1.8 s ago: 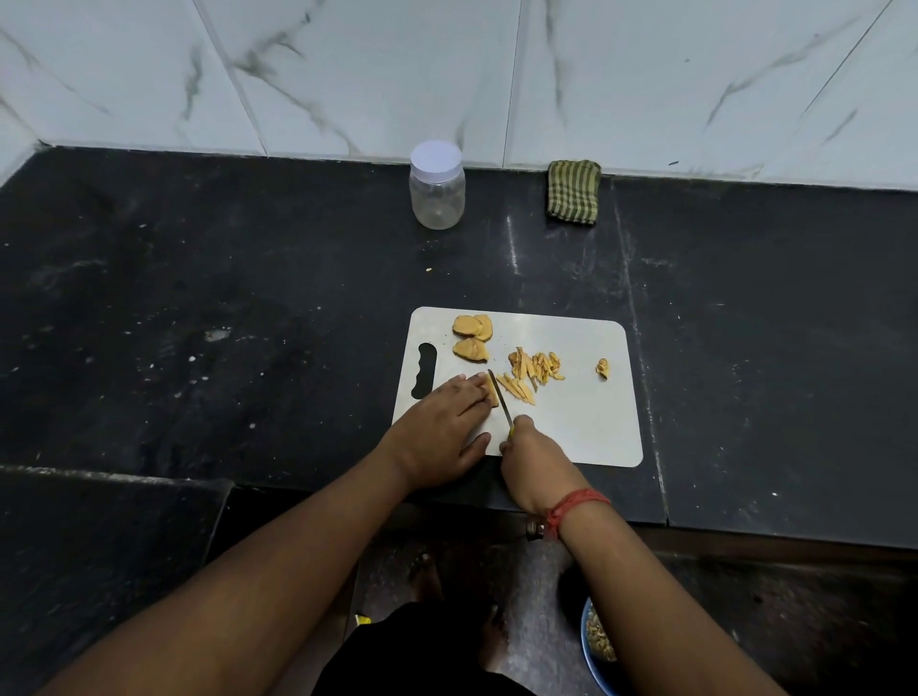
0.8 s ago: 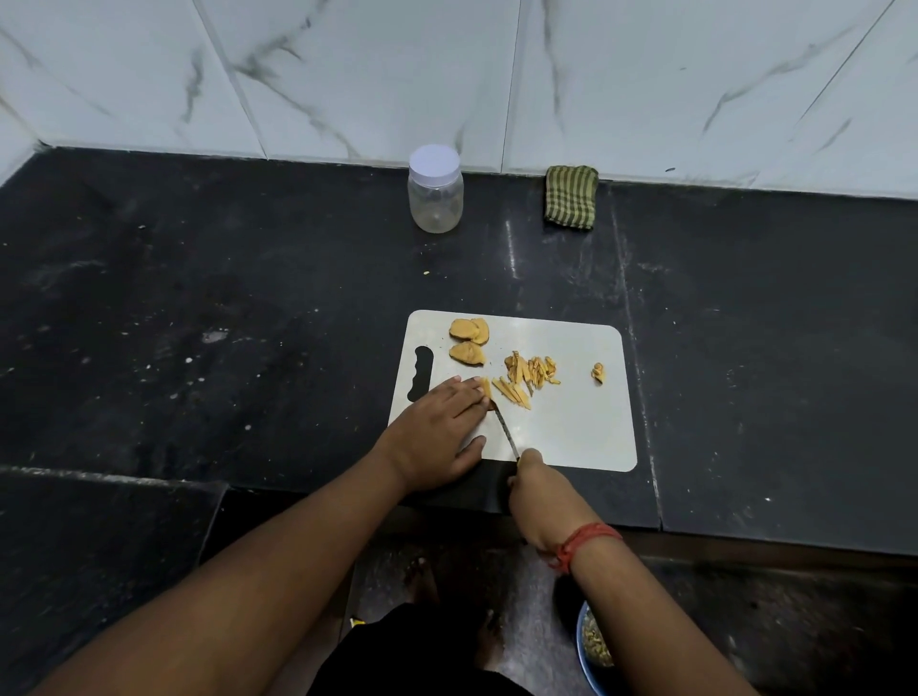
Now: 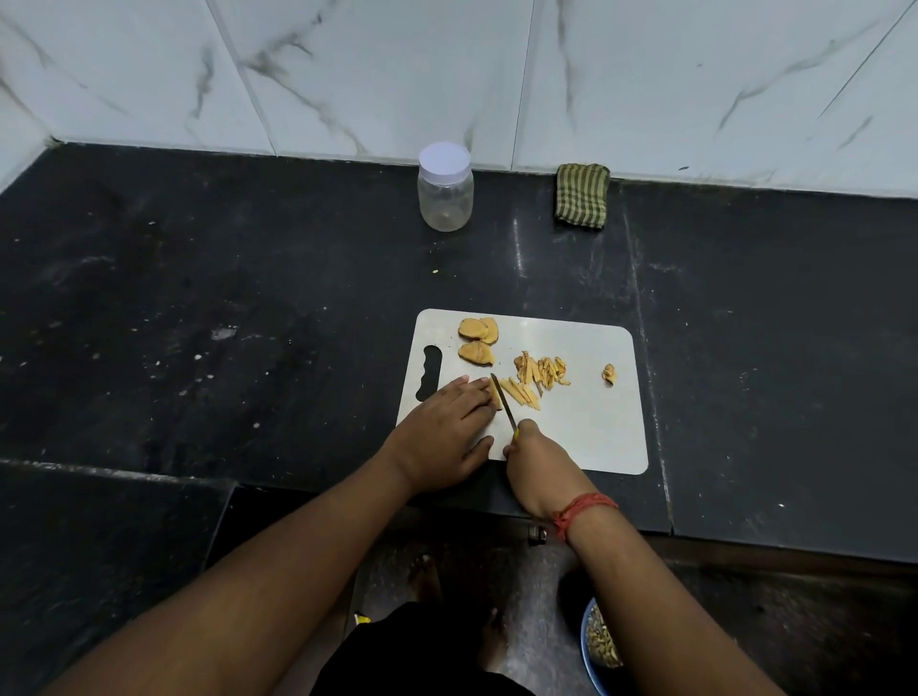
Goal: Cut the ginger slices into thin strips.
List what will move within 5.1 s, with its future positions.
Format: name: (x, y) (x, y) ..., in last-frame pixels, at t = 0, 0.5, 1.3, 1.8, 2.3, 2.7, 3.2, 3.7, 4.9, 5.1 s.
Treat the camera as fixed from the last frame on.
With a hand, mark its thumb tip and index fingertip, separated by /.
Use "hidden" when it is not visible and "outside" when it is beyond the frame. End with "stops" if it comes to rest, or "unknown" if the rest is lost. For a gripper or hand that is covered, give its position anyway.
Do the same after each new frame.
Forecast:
small knife with yellow handle: (506, 408) (507, 418) (523, 431) (505, 408) (504, 413) (511, 429) (526, 435) (571, 398) (547, 396) (542, 405)
ginger slice: (470, 352) (470, 352) (470, 352) (470, 352) (470, 352) (470, 352) (470, 352) (470, 352) (480, 393) (484, 398)
left hand: (490, 436)/(492, 402) (489, 438)/(492, 403) (489, 436)/(491, 403) (490, 435)/(491, 403) (488, 439)/(489, 404) (487, 436)/(488, 400) (487, 435)/(490, 403) (518, 423)/(514, 393) (486, 395)/(468, 396) (479, 426)/(479, 403)
right hand: (510, 449)/(514, 447) (520, 464)/(522, 452) (538, 479)/(536, 473) (515, 450)/(516, 445) (517, 456)/(518, 451) (521, 477)/(523, 475) (541, 480)/(543, 484) (570, 433)/(577, 443) (549, 430)/(558, 441) (544, 441)/(556, 452)

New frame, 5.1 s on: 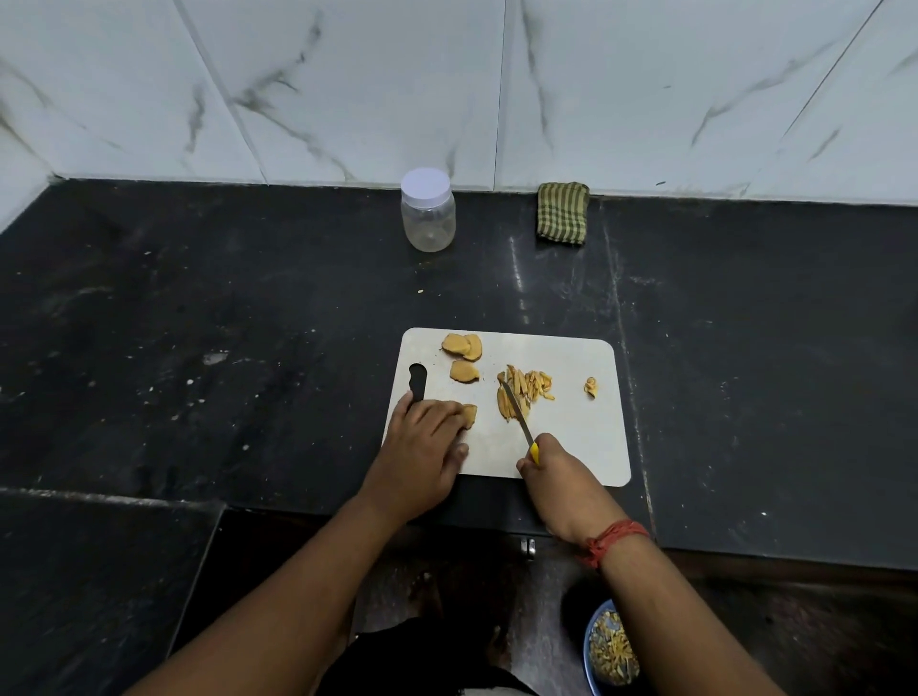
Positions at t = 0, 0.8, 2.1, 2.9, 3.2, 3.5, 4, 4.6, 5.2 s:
small knife with yellow handle: (521, 420) (482, 425) (484, 434) (478, 431) (479, 439) (485, 444) (495, 446) (474, 423) (479, 447)
right hand: (524, 456)/(536, 466) (495, 466)/(498, 453) (504, 479)/(498, 472) (496, 484)/(494, 468) (494, 491)/(490, 480) (505, 494)/(498, 484) (519, 504)/(507, 491) (485, 467)/(488, 456) (495, 502)/(491, 493)

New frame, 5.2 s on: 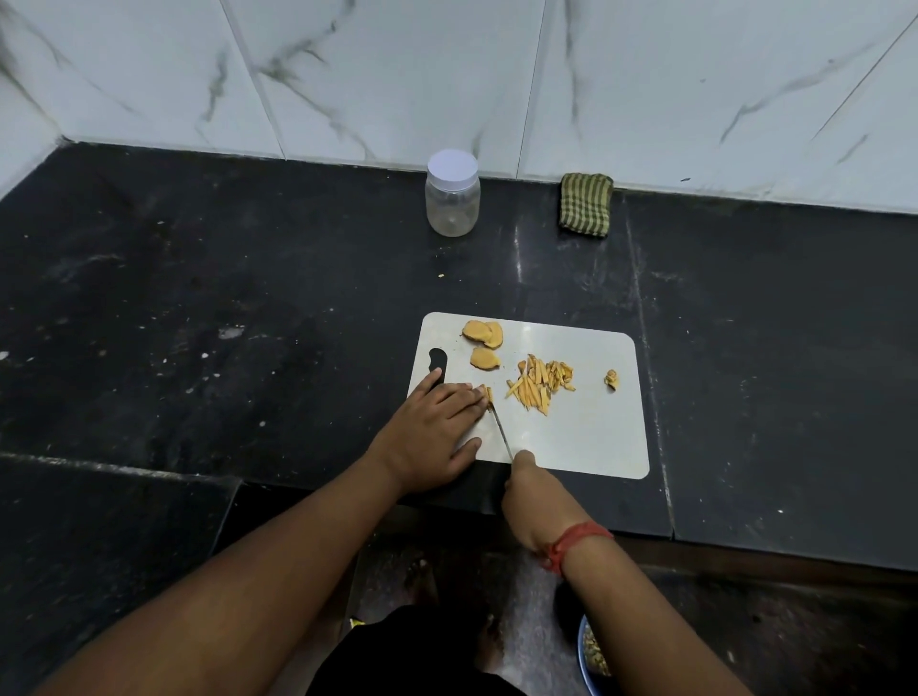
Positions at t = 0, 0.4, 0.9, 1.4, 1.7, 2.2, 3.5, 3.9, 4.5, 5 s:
small knife with yellow handle: (502, 433) (518, 423) (506, 419) (494, 413) (492, 406) (493, 401) (506, 416) (496, 412) stops
right hand: (517, 488)/(513, 480) (527, 472)/(523, 465) (515, 461)/(515, 462) (510, 460)/(506, 453) (492, 462)/(499, 468) (497, 448)/(503, 437) (522, 461)/(520, 456) (512, 451)/(514, 441) (520, 512)/(536, 505) (499, 441)/(519, 477)

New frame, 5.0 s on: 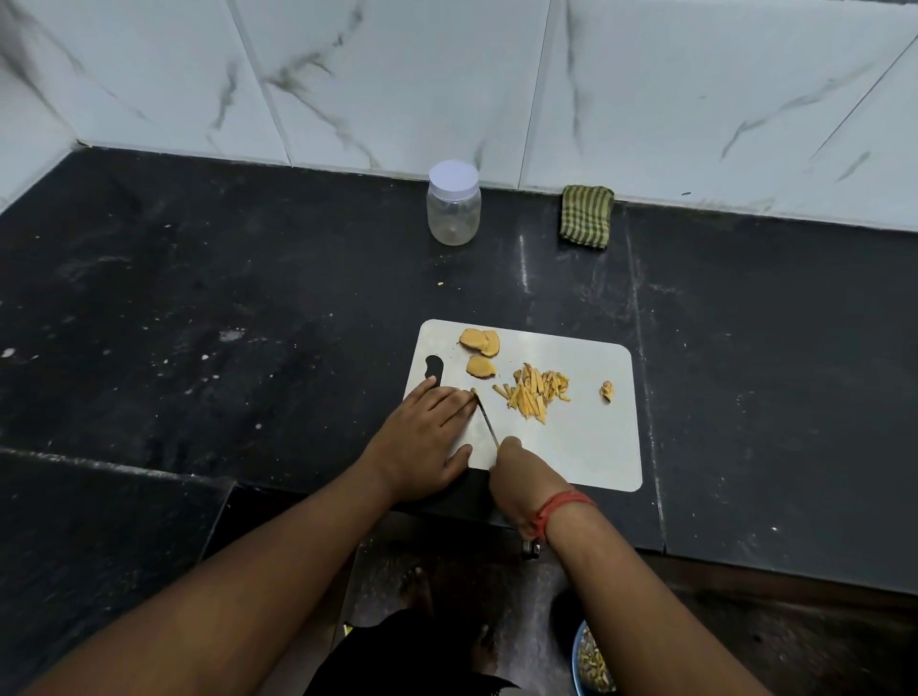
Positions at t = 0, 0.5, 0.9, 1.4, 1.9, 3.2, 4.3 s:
small knife with yellow handle: (486, 420) (497, 426) (524, 426) (537, 399) (523, 406) (504, 407) (509, 441)
ginger slice: (472, 397) (471, 398) (504, 398) hidden hidden hidden hidden
ginger slice: (480, 367) (480, 367) (480, 367) (485, 368) (483, 389) stops
left hand: (471, 445)/(471, 400) (469, 446)/(470, 401) (496, 442)/(493, 400) (475, 387)/(482, 368) (471, 404)/(477, 389) (484, 435)/(482, 397) (479, 430)/(484, 398)
right hand: (492, 450)/(510, 487) (510, 475)/(510, 468) (522, 464)/(524, 473) (532, 434)/(533, 445) (521, 442)/(522, 440) (516, 443)/(518, 430) (529, 502)/(523, 482)

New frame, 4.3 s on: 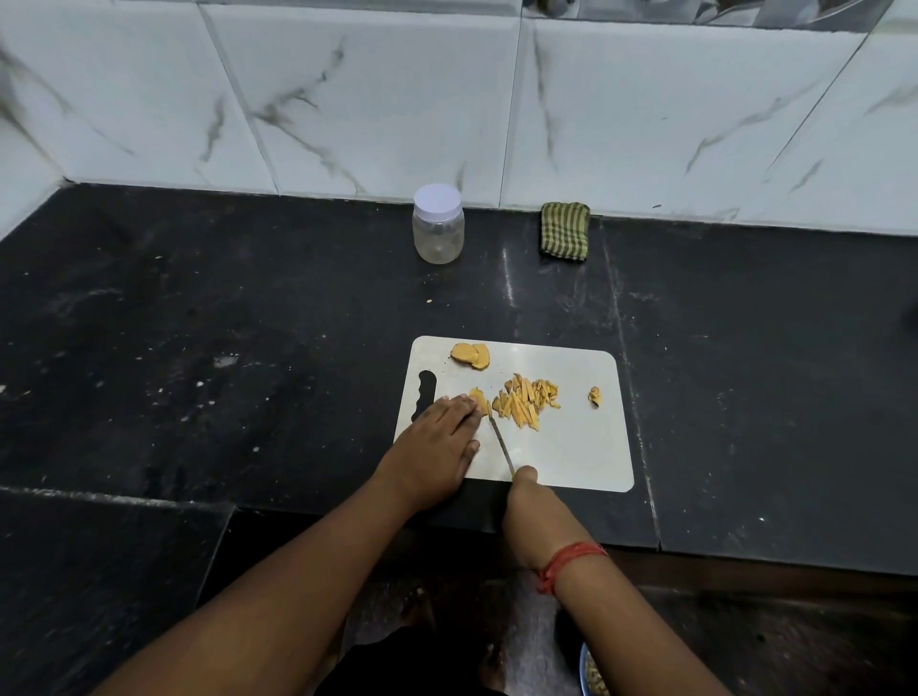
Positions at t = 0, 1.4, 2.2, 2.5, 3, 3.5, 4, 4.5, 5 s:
small knife with yellow handle: (503, 448) (491, 421) (505, 435) (487, 415) (486, 416) (484, 410) (506, 433) (486, 414) (482, 410)
right hand: (526, 506)/(519, 487) (502, 477)/(509, 464) (525, 490)/(518, 479) (510, 459)/(509, 440) (506, 460)/(508, 441) (507, 454)/(513, 434) (531, 491)/(524, 471) (511, 459)/(505, 442) (506, 454)/(505, 437)

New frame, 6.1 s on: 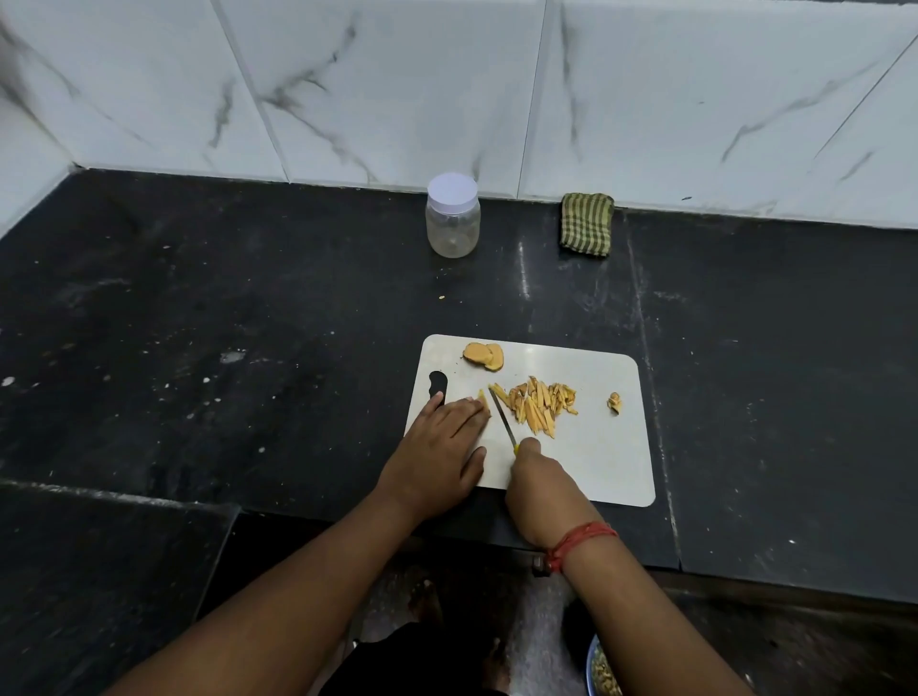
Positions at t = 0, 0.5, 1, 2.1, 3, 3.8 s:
small knife with yellow handle: (505, 422) (492, 414) (499, 432) (491, 416) (500, 441) (547, 422)
ginger slice: (483, 402) (482, 404) (482, 402) (479, 404) (480, 401) (506, 395)
left hand: (482, 447)/(484, 410) (482, 448)/(482, 413) (482, 449)/(482, 413) (481, 447)/(480, 412) (481, 448)/(480, 410) (498, 437)/(498, 401)
right hand: (530, 476)/(525, 453) (517, 461)/(517, 438) (525, 485)/(523, 461) (517, 468)/(513, 450) (527, 499)/(519, 479) (567, 472)/(564, 470)

